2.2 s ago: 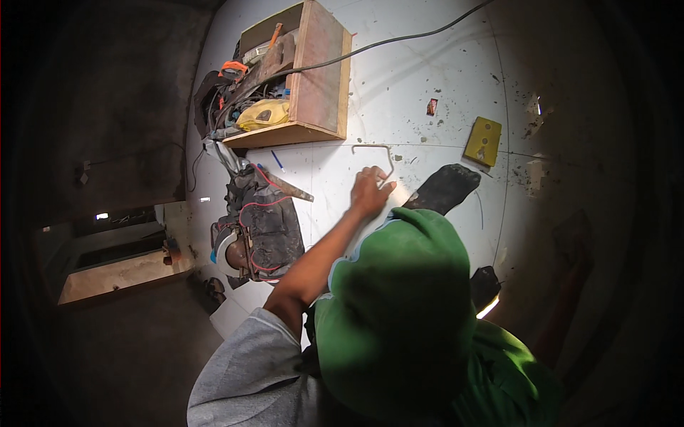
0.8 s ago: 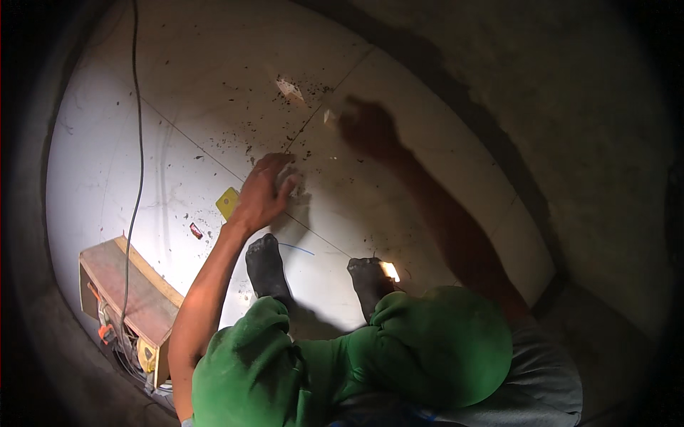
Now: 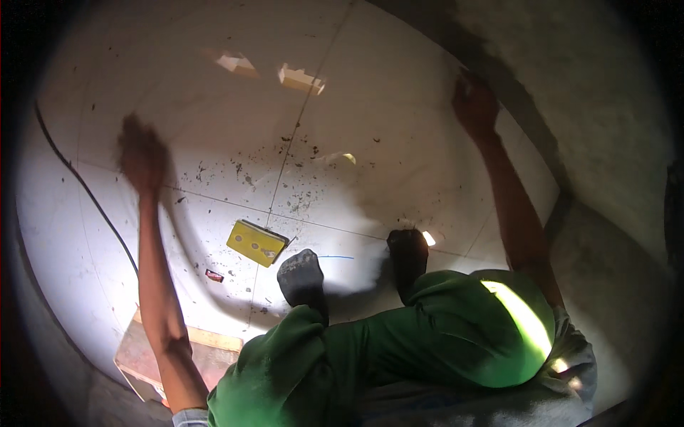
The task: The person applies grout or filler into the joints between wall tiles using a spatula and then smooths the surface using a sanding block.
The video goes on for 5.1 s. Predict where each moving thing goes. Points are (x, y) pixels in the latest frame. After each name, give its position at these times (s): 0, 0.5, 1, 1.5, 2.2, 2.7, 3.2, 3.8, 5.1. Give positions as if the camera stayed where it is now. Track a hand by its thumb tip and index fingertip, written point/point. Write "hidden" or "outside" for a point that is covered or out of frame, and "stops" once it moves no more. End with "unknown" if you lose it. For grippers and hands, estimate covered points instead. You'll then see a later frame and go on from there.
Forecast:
flat gray spatula: (466, 79) (500, 169) (480, 245) (482, 149) (508, 118) (316, 105) (479, 158) (505, 130) (434, 76)
left hand: (154, 122)/(137, 108) (351, 83)/(369, 53) (399, 206)/(417, 187) (344, 132)/(352, 118) (250, 99)/(245, 70) (289, 98)/(288, 89) (271, 139)/(276, 117) (267, 181)/(237, 108) (284, 181)/(246, 101)
right hand: (446, 80)/(447, 70) (483, 176)/(485, 165) (473, 244)/(475, 239) (486, 161)/(486, 157) (496, 125)/(499, 127) (332, 123)/(329, 117) (482, 173)/(480, 157) (505, 147)/(505, 130) (440, 99)/(435, 85)

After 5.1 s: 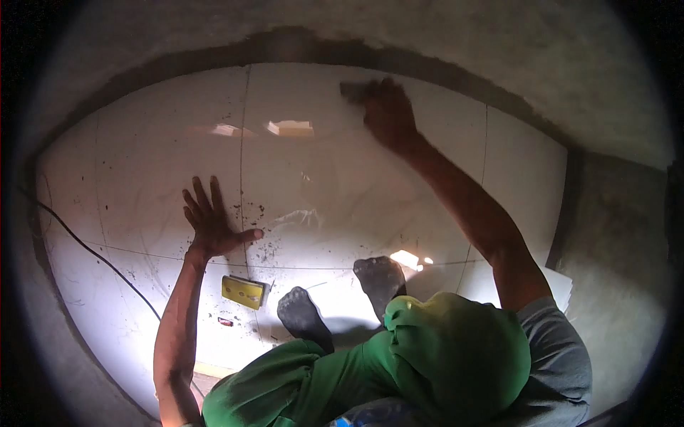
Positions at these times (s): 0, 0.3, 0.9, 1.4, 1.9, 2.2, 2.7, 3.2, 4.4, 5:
flat gray spatula: (358, 93) (325, 93) (286, 100) (280, 89) (437, 118) (384, 154) (287, 107) (198, 173) (208, 96) (212, 88)
left hand: (259, 236)/(211, 180) (262, 235)/(213, 179) (266, 231)/(217, 176) (266, 227)/(218, 174) (262, 224)/(215, 172) (261, 218)/(215, 171) (264, 199)/(239, 172) (198, 186)/(218, 172) (202, 98)/(196, 99) (204, 94)/(204, 104)
right hand: (373, 113)/(363, 101) (338, 92)/(327, 85) (301, 92)/(295, 82) (294, 96)/(282, 92) (437, 140)/(432, 122) (398, 179)/(393, 157) (292, 116)/(283, 104) (229, 194)/(223, 182) (295, 119)/(287, 87) (294, 118)/(285, 87)

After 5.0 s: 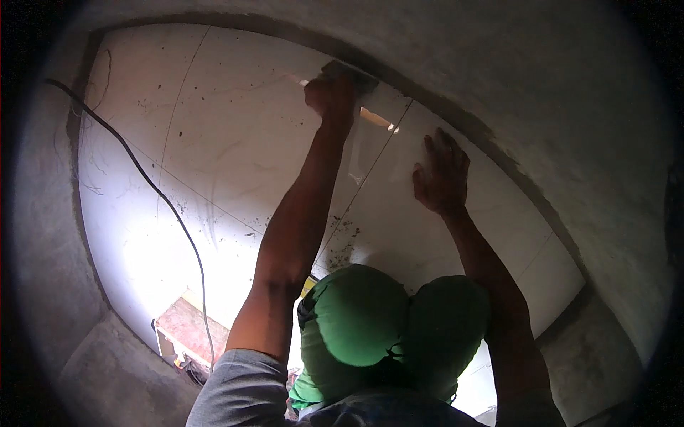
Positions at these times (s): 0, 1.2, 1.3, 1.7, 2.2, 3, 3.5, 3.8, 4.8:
flat gray spatula: (351, 78) (387, 102) (389, 95) (331, 67) (289, 90) (246, 66) (240, 45) (245, 58) (287, 55)
left hand: (341, 80)/(335, 89) (385, 91)/(378, 103) (386, 96)/(379, 106) (323, 81)/(316, 82) (285, 86)/(278, 82) (247, 55)/(244, 50) (242, 46)/(243, 41) (244, 47)/(244, 44) (277, 51)/(274, 51)

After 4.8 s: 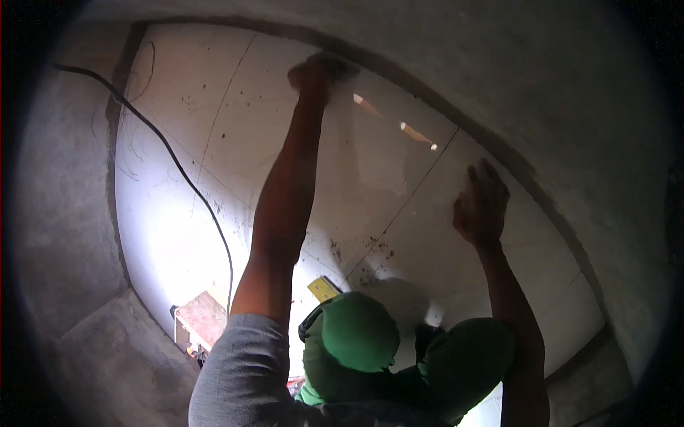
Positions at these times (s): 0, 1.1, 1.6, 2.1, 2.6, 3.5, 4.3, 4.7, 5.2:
flat gray spatula: (336, 68) (284, 139) stops
yellow sanding block: (324, 289) (324, 289) (324, 289) (324, 289) (328, 277) (392, 209) (379, 247) (454, 253) (486, 260)
left hand: (325, 63)/(322, 62) (318, 38)/(304, 41) (409, 102)/(416, 92) (308, 285)/(286, 275) (333, 273)/(316, 260) (367, 196)/(385, 178) (357, 236)/(366, 216) (435, 233)/(446, 219) (467, 243)/(476, 231)
right hand: (464, 196)/(473, 169) (468, 193)/(476, 168) (469, 192)/(475, 165) (468, 188)/(474, 166) (471, 220)/(480, 194) (488, 197)/(485, 169) (576, 273)/(575, 256) (564, 283)/(576, 276) (503, 254)/(505, 237)

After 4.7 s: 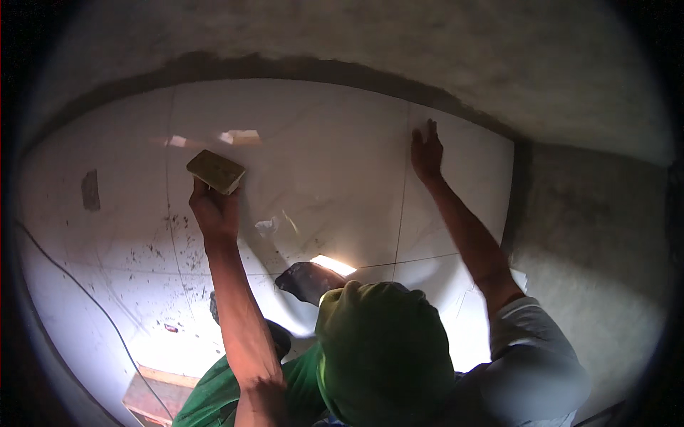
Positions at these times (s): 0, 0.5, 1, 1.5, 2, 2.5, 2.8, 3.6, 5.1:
yellow sanding block: (216, 171) (272, 154) (411, 125) (466, 111) (468, 114) (451, 111) (446, 107) (463, 114) (483, 128)
left hand: (202, 172)/(211, 156) (240, 159)/(249, 146) (340, 145)/(336, 143) (88, 211)/(85, 197) (103, 171)/(103, 166) (122, 139)/(122, 130) (127, 143)/(124, 135) (104, 164)/(102, 156) (98, 207)/(96, 200)
right hand: (417, 131)/(427, 119) (291, 144)/(287, 131) (395, 126)/(393, 122) (451, 104)/(447, 107) (440, 101)/(443, 104) (436, 100)/(436, 100) (438, 100)/(431, 101) (448, 107)/(442, 114) (478, 125)/(474, 123)

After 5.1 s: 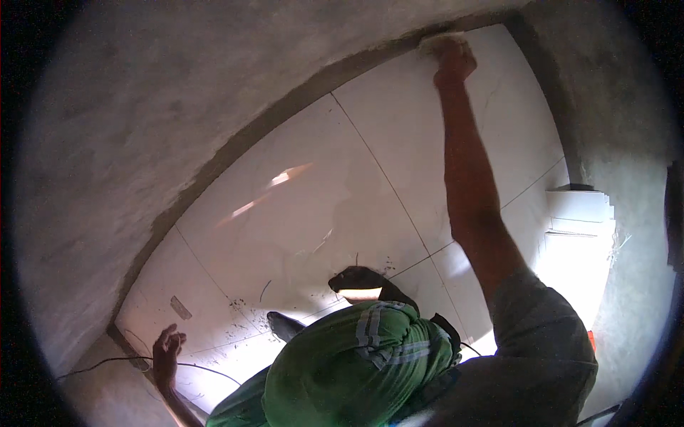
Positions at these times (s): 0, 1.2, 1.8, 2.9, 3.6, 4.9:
yellow sanding block: (442, 42) (327, 113) (220, 266) (172, 276) (149, 254) (151, 248)
left hand: (175, 334)/(176, 326) (167, 334)/(163, 318) (266, 396)/(269, 382) (168, 280)/(176, 272) (150, 252)/(160, 250) (151, 251)/(162, 250)
right hand: (440, 41)/(436, 41) (302, 111)/(309, 95) (217, 262)/(215, 253) (238, 246)/(216, 241) (240, 250)/(214, 244) (245, 244)/(230, 232)

